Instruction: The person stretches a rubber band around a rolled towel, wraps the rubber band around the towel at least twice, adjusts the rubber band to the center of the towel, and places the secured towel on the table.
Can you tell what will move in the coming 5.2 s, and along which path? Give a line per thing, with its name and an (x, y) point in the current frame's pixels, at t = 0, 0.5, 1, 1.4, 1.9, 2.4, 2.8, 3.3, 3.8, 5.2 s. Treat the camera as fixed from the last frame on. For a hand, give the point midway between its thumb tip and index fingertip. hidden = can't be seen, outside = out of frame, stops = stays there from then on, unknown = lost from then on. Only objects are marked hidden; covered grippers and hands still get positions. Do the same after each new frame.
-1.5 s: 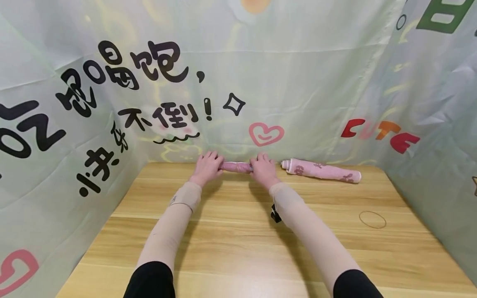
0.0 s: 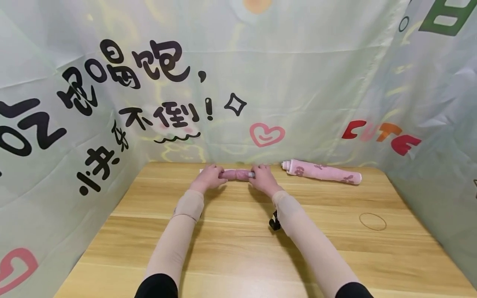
left hand: (229, 177) (232, 172) (237, 172) (248, 177) (263, 182) (277, 191) (291, 196) (310, 191) (324, 182) (331, 172)
right hand: (254, 176) (258, 178) (269, 186) (288, 190) (323, 192) (347, 196) (363, 197) (377, 202) (379, 208) (378, 213)

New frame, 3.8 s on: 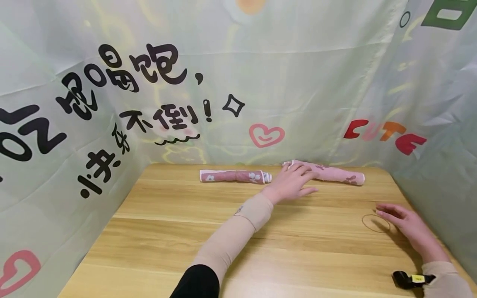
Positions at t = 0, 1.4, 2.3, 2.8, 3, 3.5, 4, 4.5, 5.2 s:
light pink rolled towel with dark flowers: (324, 173) (324, 173) (323, 175) (323, 179) (323, 179) (322, 179) (324, 180) (322, 183) (308, 189)
left hand: (324, 183) (332, 172) (335, 178) (337, 183) (336, 182) (335, 179) (337, 180) (334, 182) (319, 188)
right hand: (382, 209) (381, 215) (380, 223) (380, 223) (381, 222) (383, 219) (386, 212) (386, 208) (391, 203)

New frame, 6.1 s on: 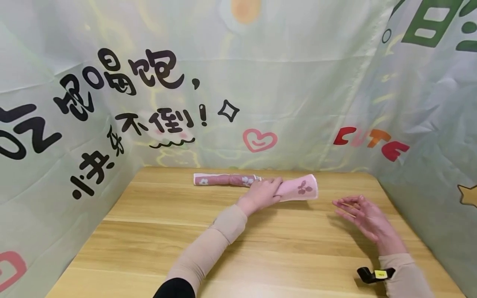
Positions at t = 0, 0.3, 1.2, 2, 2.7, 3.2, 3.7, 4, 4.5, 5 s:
light pink rolled towel with dark flowers: (277, 193) (273, 192) (272, 189) (282, 197) (283, 201) (282, 202) (279, 202) (276, 202) (264, 195) (264, 195)
thin brown rubber band: (344, 209) (334, 207) (311, 201) (314, 199) (312, 194) (307, 193) (303, 193) (299, 195) (287, 200) (285, 199)
left hand: (287, 190) (282, 189) (278, 185) (293, 197) (293, 200) (302, 198) (305, 200) (300, 196) (287, 182) (287, 182)
right hand: (357, 199) (342, 194) (318, 187) (325, 188) (313, 190) (310, 191) (306, 191) (302, 194) (294, 205) (295, 209)

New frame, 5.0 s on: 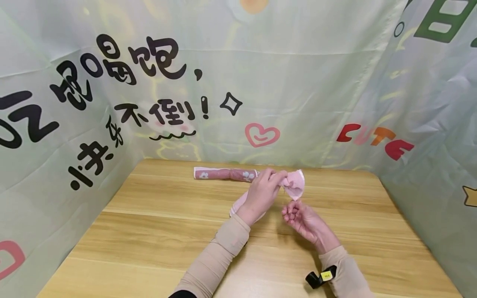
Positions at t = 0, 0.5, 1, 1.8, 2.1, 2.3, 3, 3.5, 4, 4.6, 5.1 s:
thin brown rubber band: (287, 196) (285, 195) (280, 189) (270, 195) (281, 193) (289, 192) (290, 182) (289, 184) (279, 191) (297, 185) (295, 186)
left hand: (289, 179) (287, 177) (278, 171) (276, 170) (281, 173) (281, 172) (278, 170) (279, 170) (279, 170) (288, 176) (287, 176)
right hand: (297, 206) (305, 203) (285, 208) (288, 207) (297, 204) (310, 202) (310, 190) (312, 191) (297, 200) (321, 189) (309, 184)

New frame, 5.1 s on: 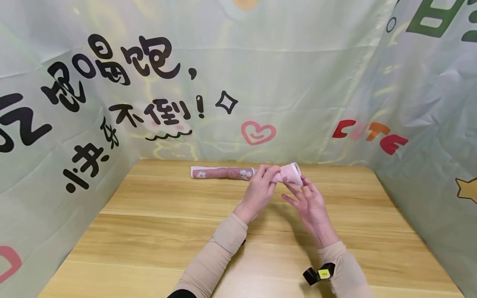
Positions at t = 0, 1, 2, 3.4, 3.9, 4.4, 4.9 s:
light pink rolled towel with dark flowers: (267, 183) (266, 191) (270, 189) (280, 187) (281, 184) (261, 185) (262, 193)
thin brown rubber band: (291, 184) (291, 191) (290, 187) (291, 166) (282, 164) (252, 170) (247, 180)
left hand: (283, 174) (290, 189) (289, 185) (287, 168) (278, 165) (253, 170) (250, 182)
right hand: (305, 181) (293, 194) (299, 189) (310, 182) (293, 179) (267, 188) (270, 194)

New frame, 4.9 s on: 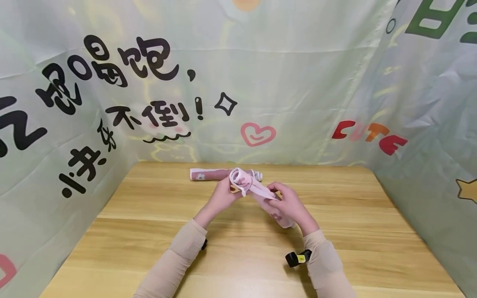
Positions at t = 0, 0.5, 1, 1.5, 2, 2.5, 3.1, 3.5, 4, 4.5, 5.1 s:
light pink rolled towel with dark flowers: (262, 195) (265, 193) (266, 194) (266, 195) (267, 198) (268, 198) (273, 200) (274, 198) stops
thin brown rubber band: (247, 182) (249, 184) (249, 185) (249, 190) (246, 195) (246, 194) (250, 196) (252, 196) (259, 194) stops
left hand: (250, 185) (249, 184) (246, 182) (250, 190) (246, 196) (245, 195) (249, 197) (251, 197) (256, 202) stops
right hand: (271, 196) (278, 196) (276, 197) (277, 199) (275, 202) (264, 199) (254, 201) (256, 198) (267, 198) (268, 200) (265, 202)

